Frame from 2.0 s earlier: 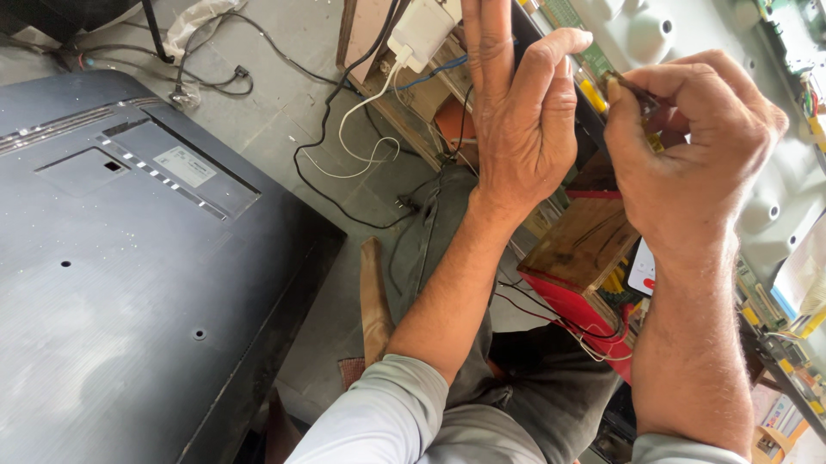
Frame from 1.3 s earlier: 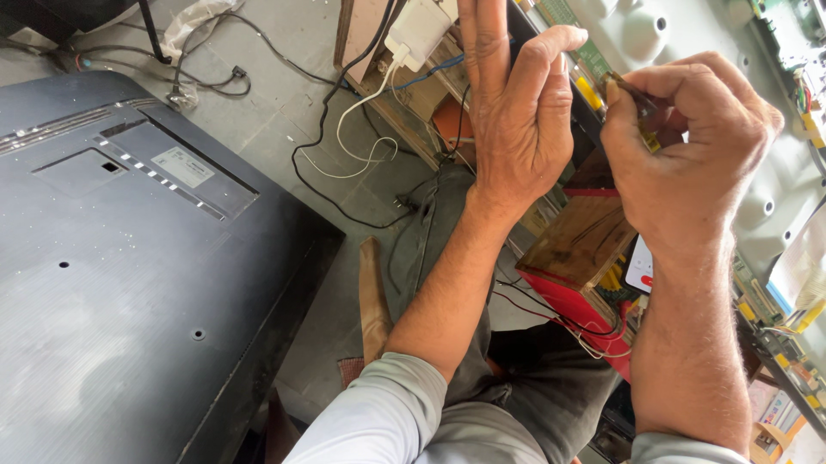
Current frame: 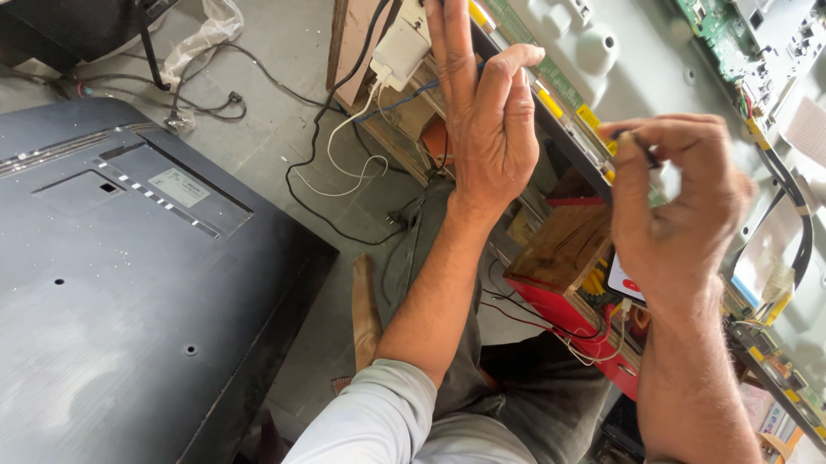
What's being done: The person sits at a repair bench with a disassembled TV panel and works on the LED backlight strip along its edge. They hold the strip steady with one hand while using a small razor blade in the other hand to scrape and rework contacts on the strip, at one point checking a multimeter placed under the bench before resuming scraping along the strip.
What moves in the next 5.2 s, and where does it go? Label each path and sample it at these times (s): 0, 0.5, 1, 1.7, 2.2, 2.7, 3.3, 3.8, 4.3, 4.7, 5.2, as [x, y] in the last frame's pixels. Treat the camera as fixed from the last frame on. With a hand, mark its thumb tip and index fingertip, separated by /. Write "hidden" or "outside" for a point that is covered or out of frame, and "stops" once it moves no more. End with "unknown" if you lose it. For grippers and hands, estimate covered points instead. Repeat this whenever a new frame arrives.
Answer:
small dark razor blade: [641, 147] [613, 113] [607, 108] [609, 104] [609, 104] [610, 108] [606, 111] [615, 119] stops
right hand: [627, 132]/[638, 139] [602, 112]/[607, 116] [601, 117]/[605, 118] [608, 121]/[608, 116] [606, 121]/[607, 119] [609, 127]/[608, 121] [609, 125]/[608, 120] [615, 133]/[614, 129] [610, 129]/[610, 124] stops

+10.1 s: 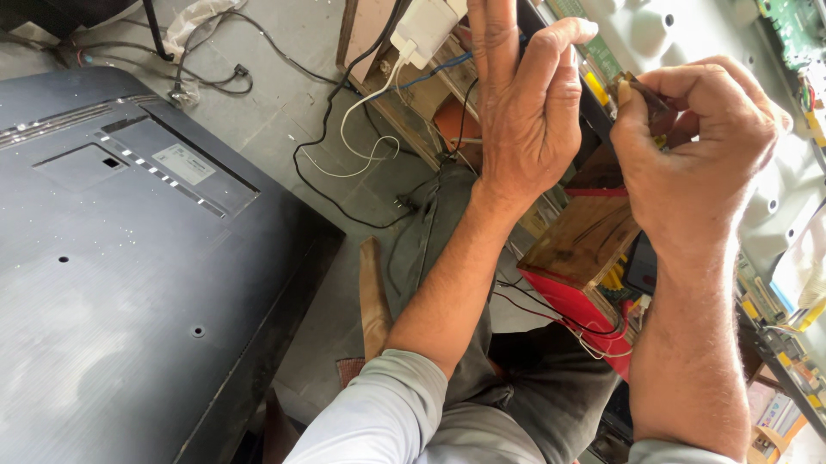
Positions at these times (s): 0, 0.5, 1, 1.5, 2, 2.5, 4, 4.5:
small dark razor blade: [645, 94] [644, 91] [644, 91] [641, 88] [640, 85] [640, 82] [753, 176] [756, 229]
left hand: [563, 58]/[584, 33] [567, 57]/[588, 26] [565, 56]/[586, 28] [563, 56]/[584, 32] [562, 56]/[584, 28] [562, 59]/[586, 30] [555, 104]/[580, 73] [559, 130]/[575, 121]
right hand: [640, 105]/[642, 104] [636, 99]/[640, 101] [635, 95]/[640, 98] [630, 90]/[637, 96] [632, 89]/[636, 93] [633, 86]/[635, 89] [731, 181]/[754, 187] [736, 234]/[749, 237]

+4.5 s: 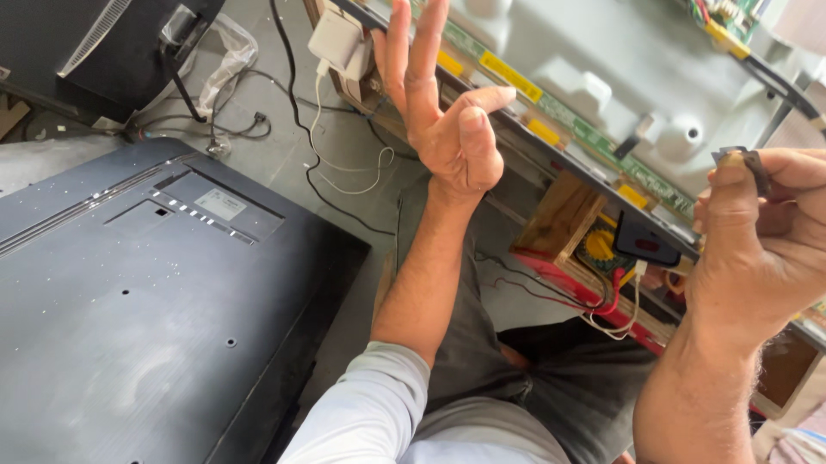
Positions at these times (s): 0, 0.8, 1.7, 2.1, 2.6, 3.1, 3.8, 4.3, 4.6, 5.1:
small dark razor blade: [747, 166] [741, 185] outside outside [809, 395] outside outside outside outside outside
left hand: [472, 107]/[510, 95] [466, 124]/[512, 101] [582, 208]/[599, 187] [675, 273]/[668, 256] [663, 265]/[678, 249] [633, 253]/[655, 230] [679, 331]/[711, 298] [760, 391]/outside [772, 377]/outside [769, 397]/outside
right hand: [725, 177]/[741, 177] [729, 187]/[734, 186] [817, 371]/outside [819, 410]/[824, 423] [803, 392]/[799, 403] outside outside outside outside outside

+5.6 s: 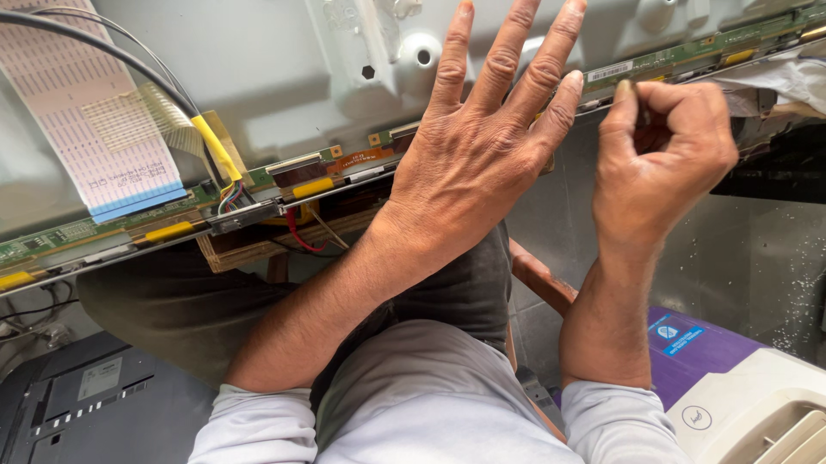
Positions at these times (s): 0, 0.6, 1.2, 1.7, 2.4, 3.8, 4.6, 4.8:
small dark razor blade: [638, 98] [638, 97] [637, 94] [609, 99] [604, 93] [609, 90] [628, 81] [624, 84]
left hand: [536, 134]/[559, 77] [542, 126]/[565, 73] [535, 123]/[559, 71] [536, 115]/[556, 68] [533, 109]/[563, 52] stops
right hand: [627, 90]/[630, 107] [620, 92]/[627, 103] [614, 86]/[621, 102] [597, 89]/[605, 103] [593, 85]/[600, 97] [597, 84]/[604, 95] [610, 77]/[615, 92] [604, 81]/[613, 94]

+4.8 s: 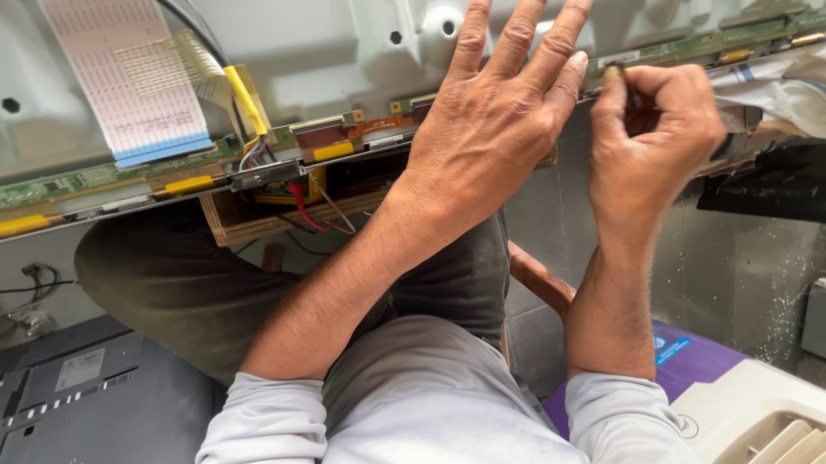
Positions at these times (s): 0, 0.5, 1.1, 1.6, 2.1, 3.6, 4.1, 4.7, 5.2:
small dark razor blade: [626, 84] [644, 86] [657, 109] [673, 100] [655, 99] [661, 58] [647, 60] [648, 59] [598, 101]
left hand: [542, 107]/[570, 50] [534, 110]/[567, 52] [529, 110]/[588, 67] [497, 102]/[565, 64] [509, 108]/[543, 74] [517, 110]/[551, 69] [524, 113]/[553, 69] [524, 117]/[553, 68] [521, 118]/[546, 69]
right hand: [606, 80]/[615, 93] [629, 79]/[636, 92] [649, 116]/[655, 125] [662, 98]/[664, 109] [642, 91]/[649, 100] [660, 57]/[664, 63] [658, 60]/[659, 61] [656, 63]/[659, 63] [610, 106]/[619, 97]

